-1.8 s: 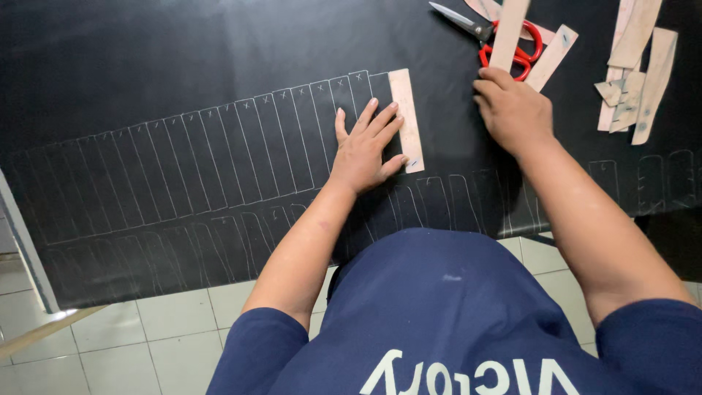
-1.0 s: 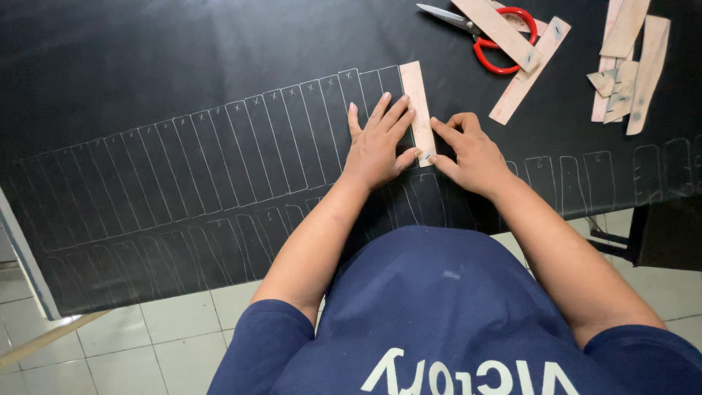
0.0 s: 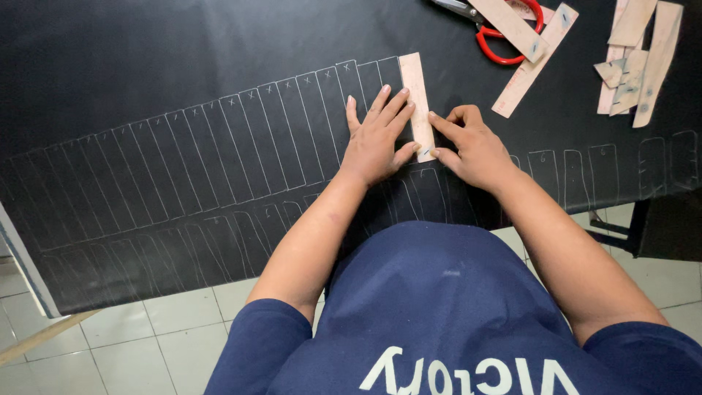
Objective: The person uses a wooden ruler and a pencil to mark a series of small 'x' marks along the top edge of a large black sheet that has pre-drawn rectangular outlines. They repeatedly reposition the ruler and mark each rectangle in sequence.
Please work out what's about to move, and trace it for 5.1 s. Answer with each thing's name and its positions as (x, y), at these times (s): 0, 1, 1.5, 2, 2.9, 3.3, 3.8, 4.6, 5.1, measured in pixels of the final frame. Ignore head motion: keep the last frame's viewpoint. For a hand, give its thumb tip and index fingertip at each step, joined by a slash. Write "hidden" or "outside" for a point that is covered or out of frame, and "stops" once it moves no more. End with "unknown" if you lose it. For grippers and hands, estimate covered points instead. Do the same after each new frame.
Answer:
rectangular wooden ruler template: (418, 108) (417, 110) (417, 110) (417, 108) (417, 109) (418, 109) (439, 105) stops
thin gold marking pencil: hidden hidden (415, 50) (428, 49) (454, 162) (443, 167) (461, 136) (459, 140) hidden
left hand: (415, 148)/(411, 105) (415, 151)/(411, 109) (415, 152)/(418, 117) (417, 151)/(419, 116) (414, 150)/(418, 116) (415, 154)/(418, 115) (434, 147)/(429, 100) (436, 147)/(432, 101) (436, 146)/(436, 104)
right hand: (435, 155)/(430, 118) (441, 113)/(436, 105) (422, 31)/(415, 34) (432, 38)/(433, 42) (450, 164)/(449, 159) (447, 164)/(446, 165) (454, 159)/(457, 132) (456, 158)/(457, 141) (467, 124)/(464, 120)

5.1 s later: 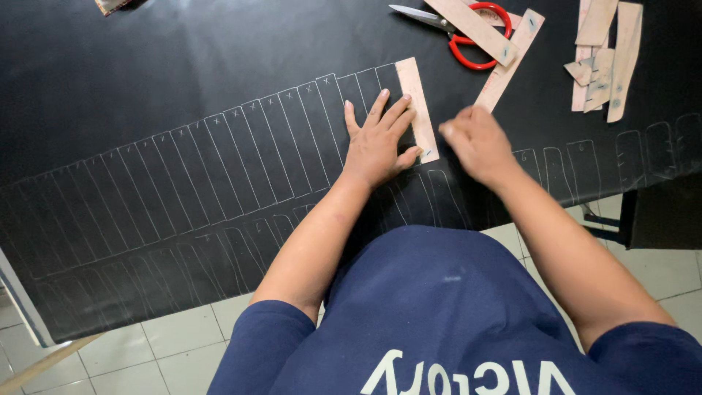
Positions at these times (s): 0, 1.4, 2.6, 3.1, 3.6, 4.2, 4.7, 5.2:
rectangular wooden ruler template: (417, 110) (416, 108) (419, 106) (426, 102) (423, 100) (442, 103) stops
thin gold marking pencil: hidden (451, 147) hidden hidden outside (473, 123) (469, 125) (466, 124)
red-handled scissors: (452, 27) (452, 27) (452, 27) outside outside outside stops
wide beige template strip: (474, 25) (474, 25) (474, 25) outside outside outside stops
long pink template strip: (509, 65) (509, 65) (516, 46) outside outside outside stops
pink strip with notched end: (495, 18) (495, 18) (495, 18) outside outside hidden hidden hidden
left hand: (418, 153)/(414, 113) (418, 151)/(419, 116) (418, 140)/(417, 111) (429, 138)/(423, 103) (425, 136)/(417, 100) (438, 139)/(432, 97) (441, 140)/(433, 99) (442, 140)/(439, 104)
right hand: (445, 130)/(442, 126) (451, 150)/(450, 146) (472, 111)/(485, 77) (471, 23)/outside outside (466, 141)/(464, 113) (464, 146)/(459, 114) (464, 145)/(457, 115)

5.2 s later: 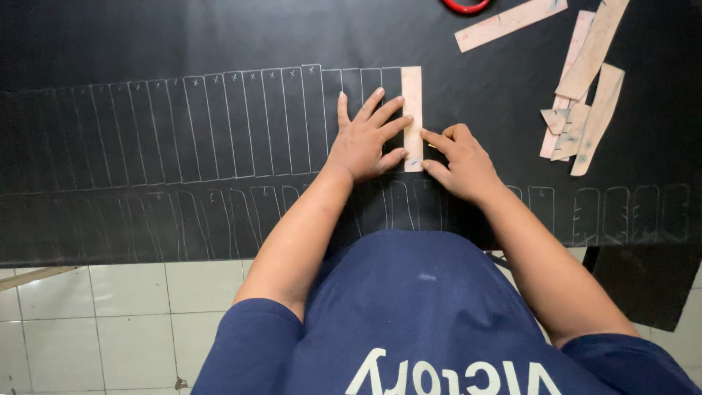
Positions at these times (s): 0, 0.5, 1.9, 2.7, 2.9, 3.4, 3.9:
rectangular wooden ruler template: (412, 118) (411, 117) (411, 120) (429, 120) stops
thin gold marking pencil: (432, 145) (425, 60) (433, 173) (450, 159) stops
left hand: (405, 155)/(410, 119) (406, 157)/(408, 118) (406, 158)/(407, 120) (423, 160)/(424, 115) stops
right hand: (426, 165)/(425, 134) (430, 52)/(424, 53) (432, 175)/(430, 170) (440, 172)/(444, 146) stops

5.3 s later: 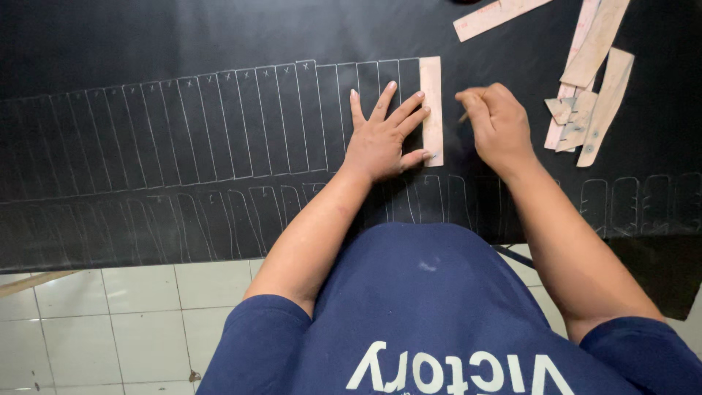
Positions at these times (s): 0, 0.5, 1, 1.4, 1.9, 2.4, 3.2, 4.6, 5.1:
rectangular wooden ruler template: (432, 112) (432, 110) (432, 111) (431, 112) (432, 116) (453, 118) (455, 116) stops
thin gold marking pencil: (464, 116) (433, 50) (448, 52) (451, 150) (448, 172) (475, 148) hidden (475, 62) (481, 167)
left hand: (429, 156)/(427, 107) (429, 156)/(432, 114) (429, 157)/(433, 113) (429, 158)/(432, 114) (427, 161)/(430, 119) (442, 160)/(446, 114) (448, 160)/(453, 113) stops
right hand: (469, 98)/(461, 100) (444, 37)/(436, 40) (450, 46)/(452, 46) (454, 153)/(454, 148) (449, 177)/(446, 172) (467, 164)/(473, 145) (459, 171)/(468, 146) (478, 59)/(477, 61) (484, 170)/(482, 166)

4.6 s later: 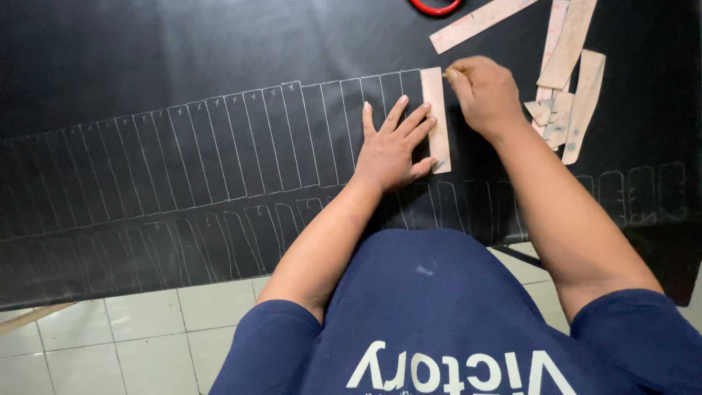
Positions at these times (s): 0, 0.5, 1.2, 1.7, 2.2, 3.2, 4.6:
rectangular wooden ruler template: (435, 120) (436, 121) (452, 122) (460, 119) stops
thin gold marking pencil: (450, 74) (465, 173) (486, 156) (481, 162) (480, 162) (484, 98) (472, 77)
left hand: (434, 165)/(434, 119) (434, 165)/(432, 121) (445, 164)/(446, 116) (453, 160)/(453, 116) (453, 161)/(452, 116) (453, 160)/(458, 118) (454, 160)/(459, 120)
right hand: (453, 71)/(452, 73) (467, 175)/(465, 172) (482, 164)/(481, 154) (467, 173)/(473, 151) (466, 173)/(473, 151) (498, 81)/(492, 82) (479, 71)/(477, 73)

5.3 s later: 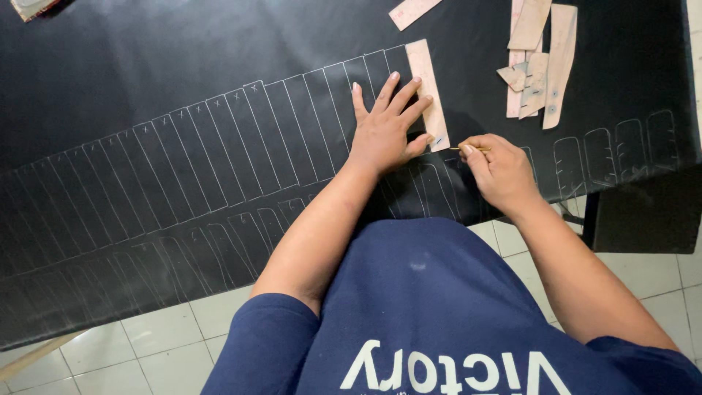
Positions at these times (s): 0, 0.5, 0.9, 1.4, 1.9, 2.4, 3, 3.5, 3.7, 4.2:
rectangular wooden ruler template: (430, 93) (432, 93) (440, 94) (436, 94) (455, 92) (452, 88) stops
thin gold marking pencil: (466, 148) (484, 138) (534, 110) (513, 112) (492, 114) (482, 121) (483, 122) (483, 124) (480, 118) (465, 17)
pile of beige pattern pieces: (537, 57) (537, 57) (564, 43) (593, 5) (587, 7) stops
right hand: (469, 147)/(465, 146) (487, 133)/(483, 134) (526, 113)/(530, 91) (554, 82)/(557, 60) (482, 123)/(482, 99) (473, 144)/(469, 102) (472, 145)/(468, 106) (473, 147)/(467, 107) (475, 139)/(468, 107) (461, 14)/(454, 18)

